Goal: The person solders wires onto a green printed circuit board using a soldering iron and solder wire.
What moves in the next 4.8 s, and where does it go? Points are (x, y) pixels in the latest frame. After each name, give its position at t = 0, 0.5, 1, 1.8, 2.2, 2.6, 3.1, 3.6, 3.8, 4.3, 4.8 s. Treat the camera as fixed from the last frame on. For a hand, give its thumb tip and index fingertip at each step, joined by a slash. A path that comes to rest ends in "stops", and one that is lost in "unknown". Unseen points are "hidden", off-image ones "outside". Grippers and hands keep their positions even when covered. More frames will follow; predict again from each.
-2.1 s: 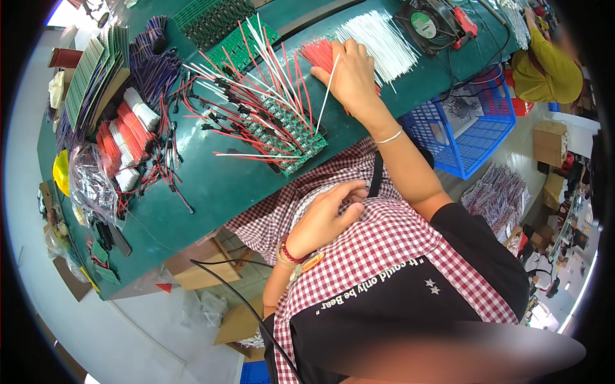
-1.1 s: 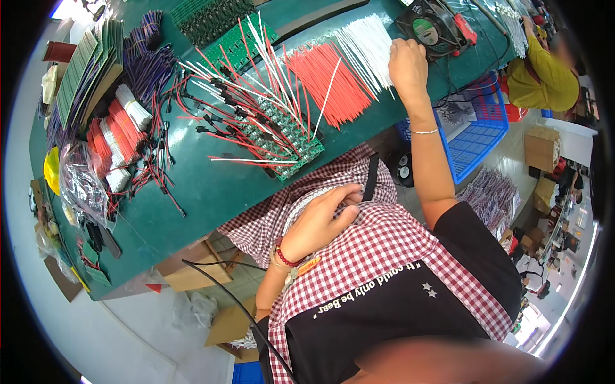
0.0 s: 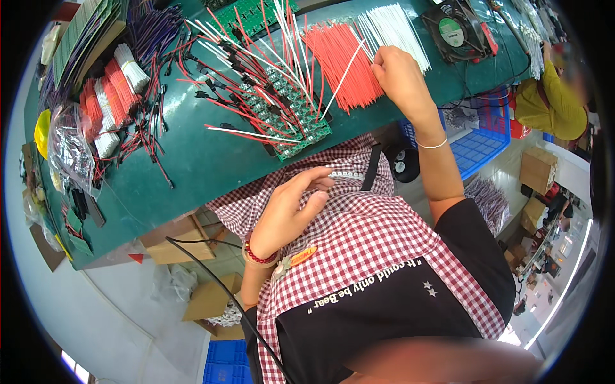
pair of red and white wires: hidden hidden hidden hidden hidden (413, 46) (440, 67) (380, 114) (379, 111) (378, 114) (375, 121)
left hand: (323, 195)/(329, 170) (331, 195)/(337, 170) (338, 198)/(340, 172) unknown
right hand: (376, 63)/(382, 62) (381, 60)/(386, 58) (383, 65)/(385, 65) (382, 56)/(385, 56) (379, 54)/(384, 56) (403, 56)/(401, 43) (401, 78)/(400, 71) (344, 122)/(341, 118) (345, 122)/(342, 119) (346, 121)/(343, 120) (341, 127)/(339, 123)

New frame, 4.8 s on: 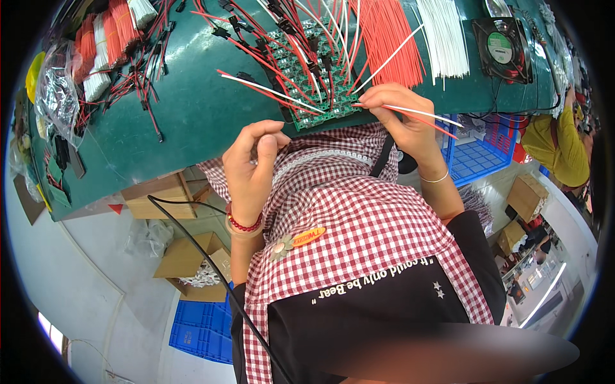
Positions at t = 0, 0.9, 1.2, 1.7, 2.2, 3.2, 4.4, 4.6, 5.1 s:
pair of red and white wires: (409, 111) (348, 55) (365, 53) (352, 50) hidden hidden hidden hidden hidden
brown backing board: hidden hidden hidden hidden hidden outside (357, 107) (348, 100) (334, 95)
left hand: (270, 135)/(277, 124) (274, 134)/(281, 125) (276, 134)/(283, 125) (275, 136)/(281, 127) (266, 135)/(272, 126) (245, 111)/(248, 104) (317, 156)/(284, 135) (315, 156)/(296, 119) (304, 139)/(296, 101)
right hand: (371, 106)/(370, 102) (352, 105)/(358, 97) (353, 103)/(363, 90) (351, 110)/(359, 89) (383, 71)/(386, 60) outside (373, 123)/(375, 101) (368, 117)/(370, 95) (367, 112)/(368, 94)

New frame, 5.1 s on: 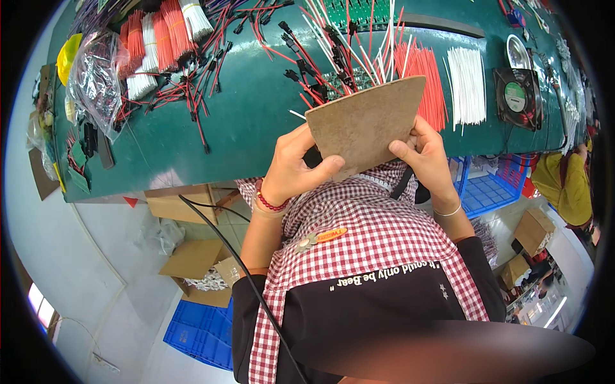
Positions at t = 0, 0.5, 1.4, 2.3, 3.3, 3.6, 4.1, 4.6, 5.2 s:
brown backing board: (365, 126) (363, 118) (358, 123) (400, 127) (369, 106) (360, 113) (353, 113) stops
left hand: (339, 161)/(335, 129) (334, 151)/(331, 120) (343, 162)/(310, 87) (329, 100)/(293, 60) (288, 98)/(332, 73) (322, 96)/(339, 76) (330, 95)/(330, 71) (329, 92)/(300, 91) (324, 108)/(309, 111)
right hand: (391, 143)/(392, 127) (392, 141)/(387, 113) (391, 143)/(390, 122) (413, 144)/(405, 110) (395, 127)/(393, 90) (388, 128)/(391, 94) (381, 131)/(391, 102) (382, 130)/(391, 108) (383, 119)/(388, 99)

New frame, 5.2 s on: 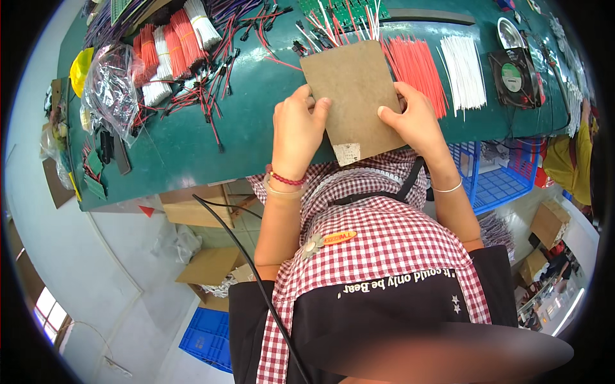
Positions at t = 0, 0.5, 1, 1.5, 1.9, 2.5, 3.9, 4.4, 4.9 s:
green circuit board with wires: hidden hidden hidden hidden hidden hidden (320, 125) (289, 106) (292, 110)
brown backing board: (354, 100) (347, 91) (341, 88) (316, 51) (302, 33) (292, 36) (328, 134) (295, 114) (298, 115)
left hand: (326, 100)/(313, 105) (322, 95)/(314, 88) (315, 87)/(311, 78) (288, 56)/(282, 43) (273, 38)/(265, 20) (260, 52)/(245, 27) (340, 137)/(342, 111) (312, 108)/(306, 84) (315, 115)/(311, 91)
right hand: (384, 108)/(387, 90) (371, 94)/(373, 86) (362, 84)/(367, 80) (335, 49)/(341, 45) (320, 28)/(319, 22) (334, 37)/(333, 21) (350, 102)/(338, 96) (322, 70)/(312, 70) (396, 40)/(390, 37)

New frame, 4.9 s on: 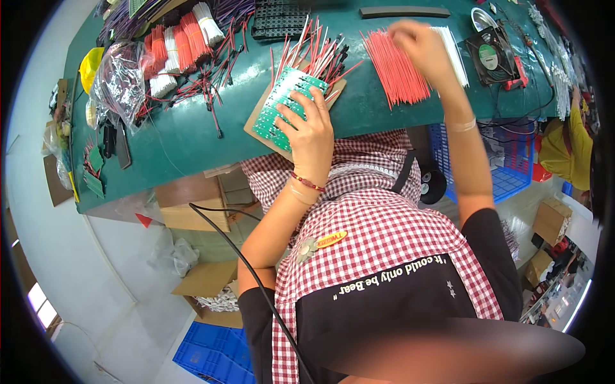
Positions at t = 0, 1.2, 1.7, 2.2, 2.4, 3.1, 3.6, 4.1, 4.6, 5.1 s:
long dark flat bar: (405, 12) (339, 43) stops
gray and red soldering iron: (536, 53) (536, 53) (536, 53) (469, 39) (419, 38) (333, 79) (333, 79) (326, 99) (309, 110) (305, 106)
thin solder wire: hidden hidden hidden hidden hidden hidden hidden (312, 147) (301, 169) (298, 166)
left hand: (313, 115)/(310, 90) (337, 128)/(323, 95) (329, 134)/(322, 100) (313, 130)/(320, 99) (314, 123)/(313, 102) (143, 79)/(139, 72) (187, 103)/(188, 90) (303, 152)/(291, 159) (295, 175)/(286, 176) (285, 178)/(276, 181)
right hand: (392, 41)/(387, 38) (336, 62)/(318, 57) (549, 102)/(545, 99) (567, 82)/(560, 77) (405, 76)/(415, 65) (331, 108)/(323, 95) (335, 107)/(324, 92) (321, 142)/(321, 127) (308, 167)/(312, 150) (321, 158)/(321, 140)

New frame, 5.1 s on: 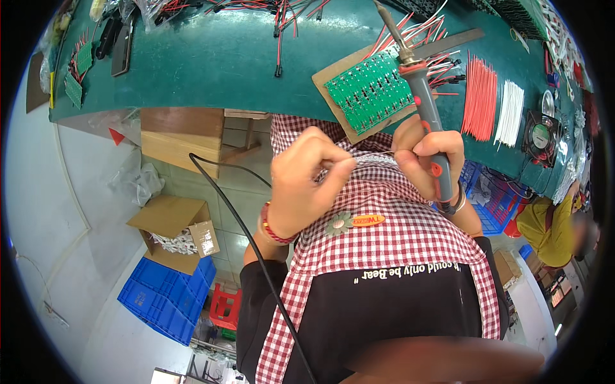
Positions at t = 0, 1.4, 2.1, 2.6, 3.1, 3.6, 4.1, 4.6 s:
gray and red soldering iron: (424, 102) (399, 125) (398, 125) (400, 127) (410, 120) (407, 128) (409, 117) (403, 128)
thin solder wire: (373, 154) (315, 110) (316, 109) (323, 110) (323, 106) (327, 106) (334, 103) (342, 105)
left hand: (345, 158)/(337, 158) (303, 128)/(295, 133) (306, 126)/(300, 131) (312, 128)/(306, 133) (314, 122)/(307, 127) (317, 123)/(311, 128) (326, 111)/(319, 117) (333, 114)/(326, 120)
right hand: (397, 155)/(422, 145) (399, 137)/(405, 116) (396, 134)/(401, 115) (402, 137)/(404, 118) (410, 128)/(415, 110) (410, 136)/(412, 119) (411, 128)/(410, 108) (409, 142)/(407, 123)

